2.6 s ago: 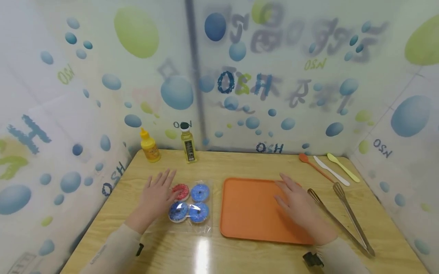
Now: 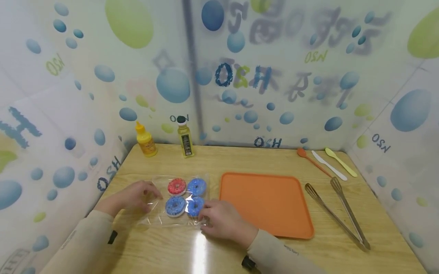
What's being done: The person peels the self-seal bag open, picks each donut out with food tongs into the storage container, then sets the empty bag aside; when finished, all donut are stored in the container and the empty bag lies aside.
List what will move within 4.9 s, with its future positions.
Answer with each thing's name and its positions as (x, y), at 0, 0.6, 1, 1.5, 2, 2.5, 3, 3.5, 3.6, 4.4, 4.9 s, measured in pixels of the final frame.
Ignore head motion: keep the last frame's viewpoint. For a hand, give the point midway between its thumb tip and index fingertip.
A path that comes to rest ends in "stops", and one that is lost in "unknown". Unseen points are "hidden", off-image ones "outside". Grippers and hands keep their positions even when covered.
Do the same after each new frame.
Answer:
right hand: (197, 226) (200, 224) (202, 224) (209, 221) (213, 220) (203, 209) (194, 206) (199, 206) (200, 206) (210, 205) (212, 207)

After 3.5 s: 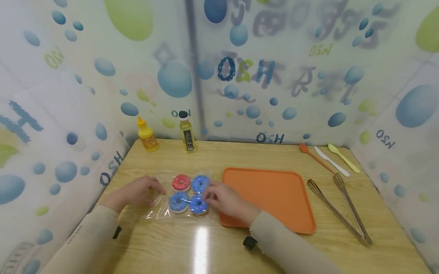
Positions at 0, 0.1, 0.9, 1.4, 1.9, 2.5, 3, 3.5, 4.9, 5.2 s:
clear self-seal plastic bag: (181, 196) (181, 196) (181, 197) (181, 197) (182, 196) (183, 195) (184, 195) (185, 195) (191, 194) (191, 194)
left hand: (156, 200) (156, 200) (156, 200) (156, 200) (156, 199) (156, 200) (156, 200) (159, 198) (193, 189) (199, 189)
right hand: (201, 202) (202, 202) (212, 200) (214, 202) (217, 204) (224, 206) (227, 205) (221, 198) stops

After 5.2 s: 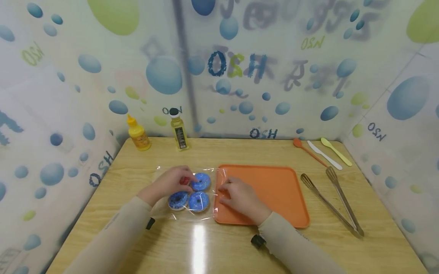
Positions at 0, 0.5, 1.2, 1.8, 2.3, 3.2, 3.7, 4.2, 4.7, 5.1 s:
metal food tongs: (333, 199) (333, 199) (333, 199) (333, 199) (333, 199) (333, 199) (333, 198) (331, 197) (326, 188) (304, 183)
left hand: (192, 187) (192, 186) (188, 180) stops
right hand: (216, 195) (215, 195) (216, 196) (225, 195) (264, 191) (331, 197) (335, 199) (335, 202) (329, 195) (306, 190)

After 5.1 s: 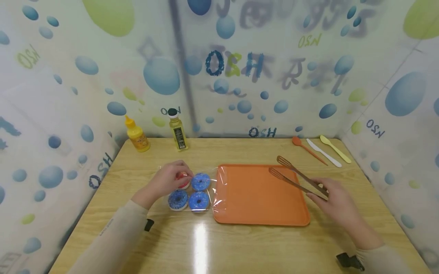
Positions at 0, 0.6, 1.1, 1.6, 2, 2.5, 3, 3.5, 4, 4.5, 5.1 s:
metal food tongs: (303, 182) (263, 191) (245, 190) (240, 185) (237, 186) (238, 185) (250, 189) (272, 193) (295, 190) (313, 191) (316, 190)
blue sprinkled donut: (201, 182) (201, 182) (201, 182) (201, 182) (201, 182) (201, 181) (213, 181) (234, 181) (258, 176) (275, 177) (278, 176)
right hand: (305, 188) (264, 194) (245, 193) (238, 187) (234, 187) (235, 188) (250, 192) (272, 195) (295, 195) (312, 196) (316, 195)

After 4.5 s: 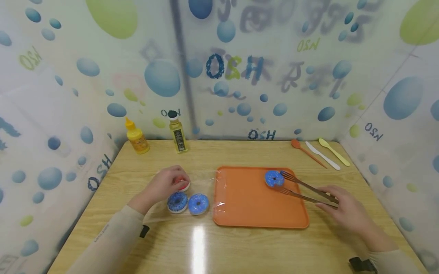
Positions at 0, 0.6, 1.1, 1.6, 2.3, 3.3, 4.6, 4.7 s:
metal food tongs: (312, 193) (315, 192) (288, 191) (264, 191) (247, 195) (238, 193) (242, 195) (246, 196)
blue sprinkled donut: (198, 204) (198, 204) (198, 204) (198, 204) (198, 204) (198, 204) (204, 197) (208, 197)
right hand: (312, 198) (315, 197) (291, 195) (264, 194) (245, 196) (236, 193) (245, 196) (250, 197)

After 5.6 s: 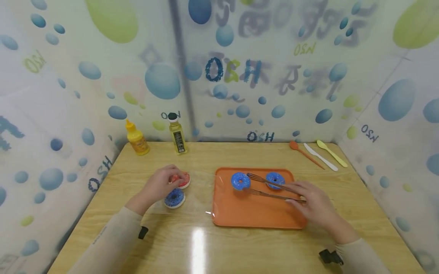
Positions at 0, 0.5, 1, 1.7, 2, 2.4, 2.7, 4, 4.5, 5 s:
metal food tongs: (281, 192) (282, 189) (281, 190) (262, 197) (251, 200) (247, 202) (240, 201) (211, 200) (215, 200) (232, 204)
blue donut with dark sprinkles: (174, 198) (174, 198) (174, 198) (174, 198) (174, 198) (174, 198) (174, 198) (174, 198) (177, 199) (192, 200)
right hand: (281, 194) (280, 192) (279, 193) (263, 200) (251, 203) (244, 203) (238, 202) (209, 200) (212, 202) (229, 205)

